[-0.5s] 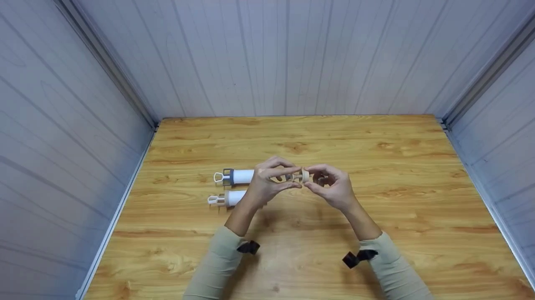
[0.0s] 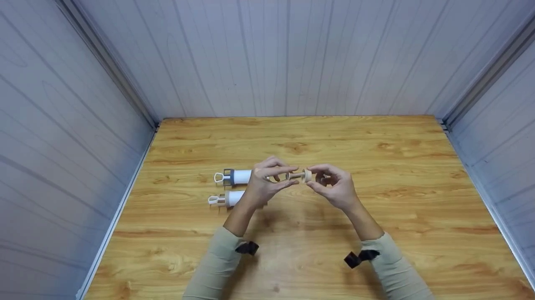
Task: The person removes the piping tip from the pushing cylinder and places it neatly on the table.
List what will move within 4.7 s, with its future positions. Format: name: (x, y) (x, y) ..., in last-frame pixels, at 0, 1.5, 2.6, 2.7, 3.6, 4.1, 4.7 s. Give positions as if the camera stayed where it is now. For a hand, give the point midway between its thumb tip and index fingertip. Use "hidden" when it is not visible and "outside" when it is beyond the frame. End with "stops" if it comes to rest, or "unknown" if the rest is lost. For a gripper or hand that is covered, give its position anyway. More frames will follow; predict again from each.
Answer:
beige piping tip: (296, 176) (297, 179) (303, 187) (304, 187) (301, 188) stops
beige coupler ring: (308, 175) (319, 179) (326, 186) stops
left hand: (295, 174) (295, 178) (302, 185) (301, 185) (299, 186) stops
right hand: (306, 175) (318, 177) (325, 185) (326, 186) stops

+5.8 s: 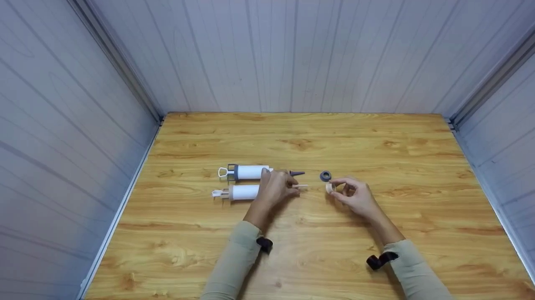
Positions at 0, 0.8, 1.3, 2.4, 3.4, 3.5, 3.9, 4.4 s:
left hand: (297, 186) (292, 187) (292, 187) (292, 187) (289, 188) (287, 187) (266, 186) (243, 179)
right hand: (328, 187) (326, 187) (326, 188) (326, 189) (329, 188) (332, 188) (345, 188) (356, 176)

